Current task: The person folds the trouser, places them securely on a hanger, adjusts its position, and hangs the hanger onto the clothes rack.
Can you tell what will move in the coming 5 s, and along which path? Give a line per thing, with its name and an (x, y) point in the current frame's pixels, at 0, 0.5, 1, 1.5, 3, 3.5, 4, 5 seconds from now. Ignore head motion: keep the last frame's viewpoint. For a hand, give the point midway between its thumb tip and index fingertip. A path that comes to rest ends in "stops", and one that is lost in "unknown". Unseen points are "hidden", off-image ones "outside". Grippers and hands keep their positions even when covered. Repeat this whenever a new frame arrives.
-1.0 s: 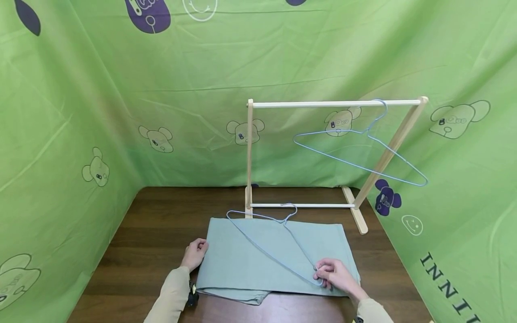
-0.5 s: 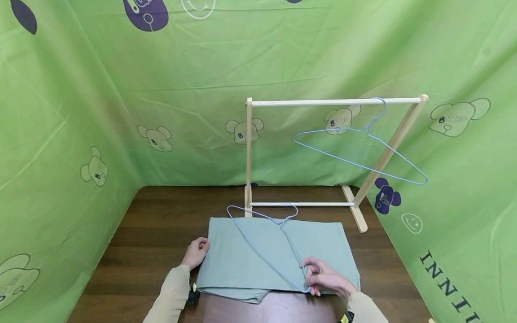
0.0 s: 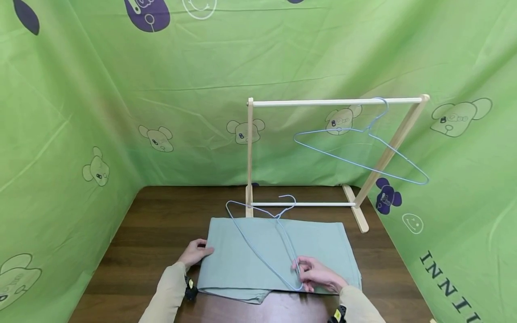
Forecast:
light blue wire hanger: (271, 237) (270, 237) (276, 237) (275, 238) (257, 245) (254, 247) (251, 248) (250, 251)
left hand: (226, 248) (230, 253) (233, 254) (233, 253) (227, 247) (228, 245) (227, 239) (236, 230)
right hand: (309, 276) (308, 268) (314, 266) (312, 262) (285, 254) (279, 252) (275, 252) (278, 256)

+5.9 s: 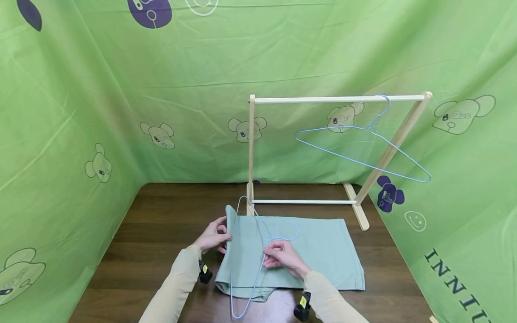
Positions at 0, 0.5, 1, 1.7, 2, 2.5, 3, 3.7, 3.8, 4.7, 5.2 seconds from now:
light blue wire hanger: (251, 249) (254, 250) (257, 251) (260, 253) (261, 253) (261, 252) (261, 252) (255, 251) (253, 252) (220, 251) (220, 251)
left hand: (243, 227) (254, 227) (262, 228) (268, 244) (267, 251) (266, 253) (265, 251) (240, 232) (237, 231) (223, 239) (226, 241)
right hand: (276, 253) (278, 253) (280, 253) (284, 256) (284, 257) (284, 257) (284, 257) (276, 250) (271, 248) (269, 245) (263, 251)

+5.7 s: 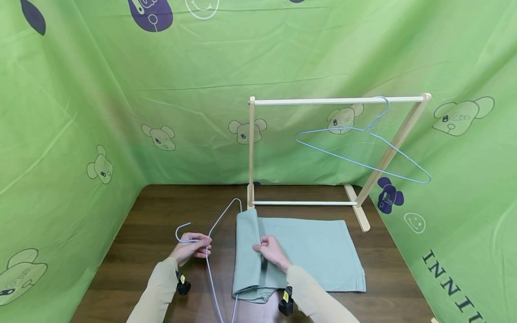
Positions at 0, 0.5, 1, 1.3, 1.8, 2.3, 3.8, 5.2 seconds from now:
pale green folded trousers: (296, 254) (299, 254) (302, 253) (302, 253) (303, 253) (305, 253) stops
light blue wire hanger: (219, 252) (222, 253) (227, 251) (230, 251) (237, 249) (243, 248) (248, 246) (247, 250)
left hand: (225, 243) (228, 242) (233, 242) (236, 243) (242, 241) (249, 239) (254, 237) (255, 237)
right hand: (270, 248) (280, 246) (289, 245) (294, 245) (300, 241) (311, 238) (335, 245) (330, 241)

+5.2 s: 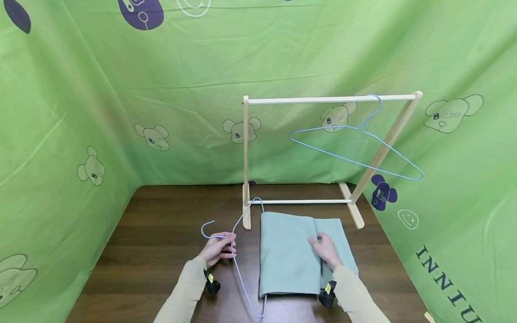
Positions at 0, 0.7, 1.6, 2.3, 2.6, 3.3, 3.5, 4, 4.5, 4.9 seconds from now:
pale green folded trousers: (303, 254) (304, 254) (304, 255) (306, 254) (308, 253) (308, 255) (307, 255) (308, 254) (311, 254) (315, 255)
light blue wire hanger: (243, 249) (244, 249) (246, 249) (247, 249) (250, 249) (251, 250) (250, 250) (251, 249) (254, 249) (259, 248)
left hand: (251, 237) (251, 237) (252, 237) (253, 238) (255, 239) (256, 239) (256, 239) (257, 239) (259, 238) (264, 238)
right hand: (325, 239) (325, 249) (330, 253) (337, 248) (342, 244) (343, 249) (340, 248) (343, 249) (351, 247) (361, 249)

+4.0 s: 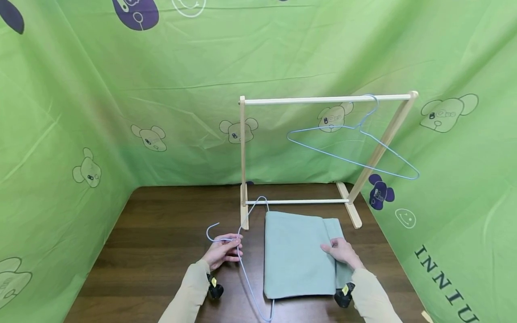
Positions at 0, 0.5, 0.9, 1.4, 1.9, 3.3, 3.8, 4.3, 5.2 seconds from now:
right hand: (341, 249) (350, 247) (360, 249) (355, 250) (344, 249) (343, 256) (342, 265) (345, 264) (348, 267)

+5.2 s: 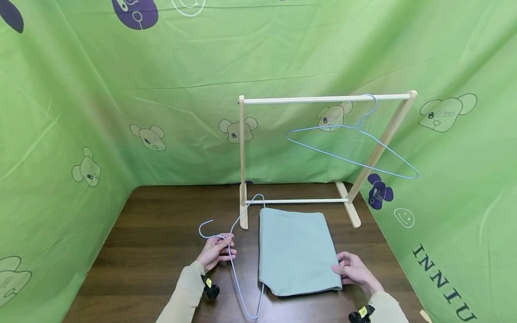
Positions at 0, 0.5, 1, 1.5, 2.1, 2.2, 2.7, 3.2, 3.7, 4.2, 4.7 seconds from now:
pale green folded trousers: (297, 252) (297, 253) (297, 252) (297, 251) (298, 246) (297, 245) (300, 241) (290, 233) (286, 226) (281, 224) (285, 210)
light blue wire hanger: (242, 248) (242, 248) (242, 247) (247, 242) (259, 227) (261, 223) (276, 211) (285, 195) (284, 186) (285, 173) (287, 158)
left hand: (246, 238) (247, 238) (245, 238) (253, 231) (269, 216) (273, 213) (290, 198) (298, 179) (297, 166) (294, 153) (291, 139)
right hand: (347, 266) (343, 244) (342, 244) (342, 244) (341, 245) (340, 245) (336, 245) (319, 222) (306, 196) (310, 184) (321, 159)

